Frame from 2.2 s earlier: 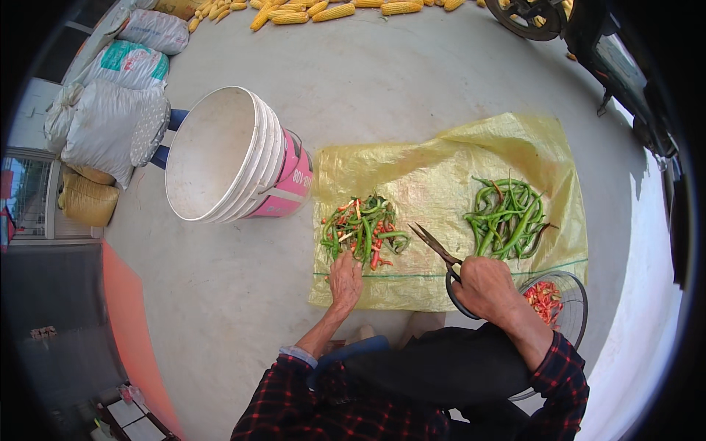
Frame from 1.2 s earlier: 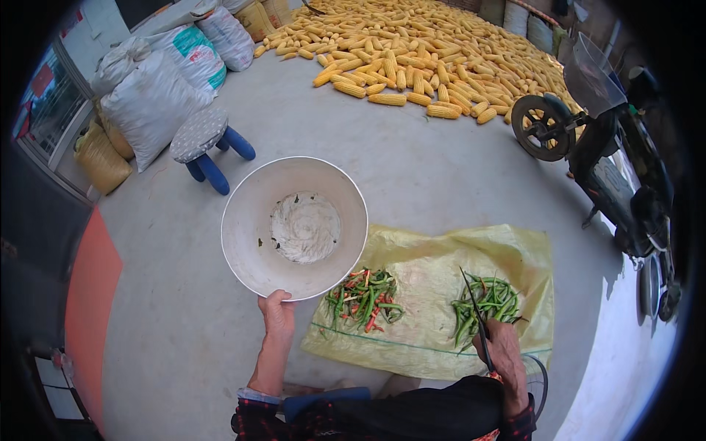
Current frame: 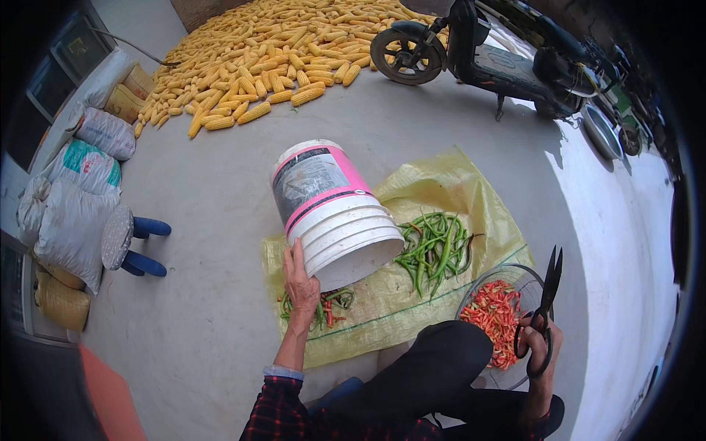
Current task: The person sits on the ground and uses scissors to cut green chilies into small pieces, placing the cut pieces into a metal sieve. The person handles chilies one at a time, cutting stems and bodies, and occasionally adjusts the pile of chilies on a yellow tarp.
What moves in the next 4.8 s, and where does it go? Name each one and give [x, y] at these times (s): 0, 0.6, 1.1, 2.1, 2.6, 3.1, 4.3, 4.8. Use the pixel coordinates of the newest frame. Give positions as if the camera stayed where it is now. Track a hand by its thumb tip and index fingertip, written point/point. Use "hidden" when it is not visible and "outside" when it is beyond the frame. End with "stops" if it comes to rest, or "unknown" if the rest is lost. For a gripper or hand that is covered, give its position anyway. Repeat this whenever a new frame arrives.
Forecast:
white and pink plastic bucket: [334, 213] [335, 203] [328, 212] [305, 181] [315, 171] [294, 152] [355, 149] [355, 149]
large black scissors: [543, 312] [541, 317] [541, 315] [399, 219] [464, 219] [545, 319] [545, 345] [542, 342]
left hand: [303, 273]/[295, 238] [281, 197]/[273, 183] [292, 214]/[296, 212] [269, 291]/[268, 257] [267, 255]/[261, 226] [325, 163]/[320, 165] [445, 263]/[435, 227] [440, 254]/[437, 224]
right hand: [532, 328]/[525, 326] [531, 331]/[522, 329] [528, 332]/[518, 331] [400, 229]/[407, 242] [446, 242]/[450, 254] [533, 335]/[535, 340] [533, 358]/[534, 364] [530, 356]/[531, 363]

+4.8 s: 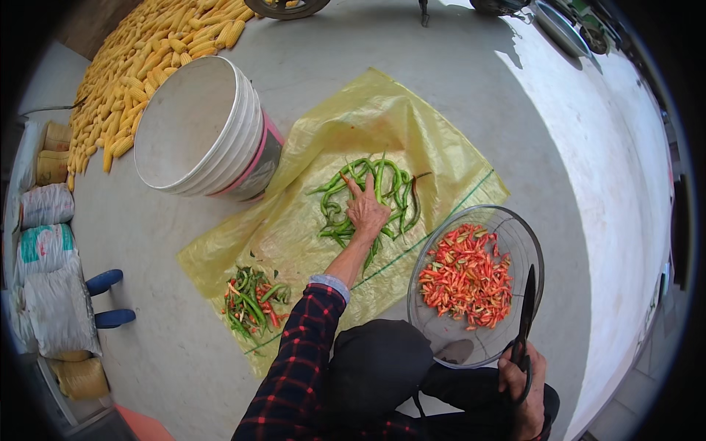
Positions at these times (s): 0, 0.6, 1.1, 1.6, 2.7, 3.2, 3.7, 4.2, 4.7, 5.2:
large black scissors: [522, 336] [517, 343] [514, 343] [518, 342] [521, 351] [516, 353] stops
large bunch of green chilies: [367, 197] [226, 107] [202, 116] hidden hidden hidden hidden hidden hidden hidden
small bunch of green chilies: hidden [345, 198] [345, 198] [345, 198] [361, 222] [338, 208] [203, 86] hidden hidden hidden
small bunch of green chilies: hidden hidden hidden hidden hidden [365, 242] [365, 242] [362, 234] [349, 194] [376, 199]
left hand: [379, 209]/[366, 173] [227, 90]/[236, 40] [192, 104]/[191, 68] [337, 179]/[340, 153] [346, 245]/[346, 230] [327, 217]/[323, 204] [196, 87]/[162, 72] [359, 257]/[353, 245] [361, 198]/[348, 197] [377, 207]/[364, 211]
right hand: [503, 360]/[507, 364] [498, 366]/[503, 371] [495, 366]/[500, 369] [498, 370]/[504, 369] [504, 378]/[507, 377] [496, 377]/[502, 381] stops

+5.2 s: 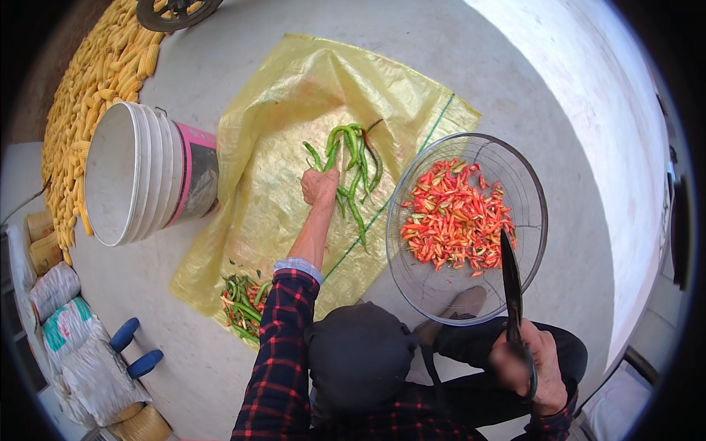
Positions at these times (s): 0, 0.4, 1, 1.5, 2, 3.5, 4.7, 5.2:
large black scissors: [514, 320] [510, 325] [506, 328] [507, 320] [506, 322] [496, 330] [490, 319] [503, 313]
small bunch of green chilies: [327, 166] [158, 176] hidden hidden hidden hidden hidden hidden
left hand: [333, 173]/[322, 181] [173, 164]/[168, 164] [305, 200]/[309, 186] [361, 150]/[337, 143] [356, 155]/[342, 150] [263, 188]/[250, 185] [235, 271]/[235, 263] [289, 310]/[289, 299]
right hand: [493, 355]/[505, 355] [491, 359]/[503, 359] [487, 360]/[499, 360] [487, 359]/[500, 358] [487, 361]/[500, 358] [478, 362]/[489, 363] [473, 367]/[473, 355] [484, 352]/[475, 348]

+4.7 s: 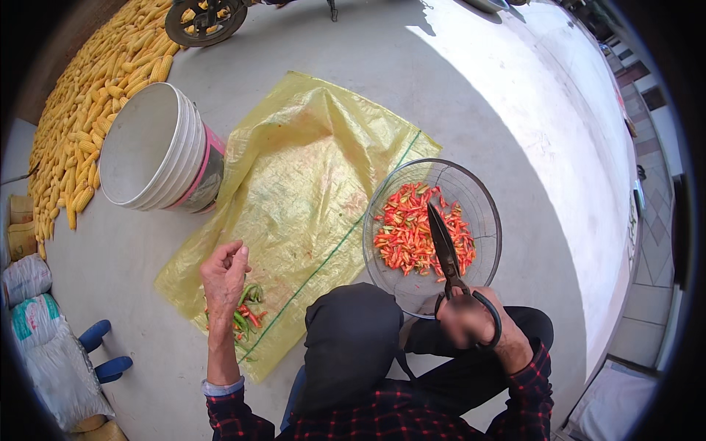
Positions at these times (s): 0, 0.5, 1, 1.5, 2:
large black scissors: [453, 278] [462, 269] [603, 268] [541, 281] [503, 250]
left hand: [240, 249]/[238, 244] [282, 288]/[281, 282] [260, 305]/[259, 297] [314, 214]/[306, 193] [365, 255]/[354, 224]
right hand: [446, 319]/[444, 313] [453, 302]/[445, 305] [591, 263]/[586, 260] [530, 283]/[525, 288] [491, 253]/[497, 254]

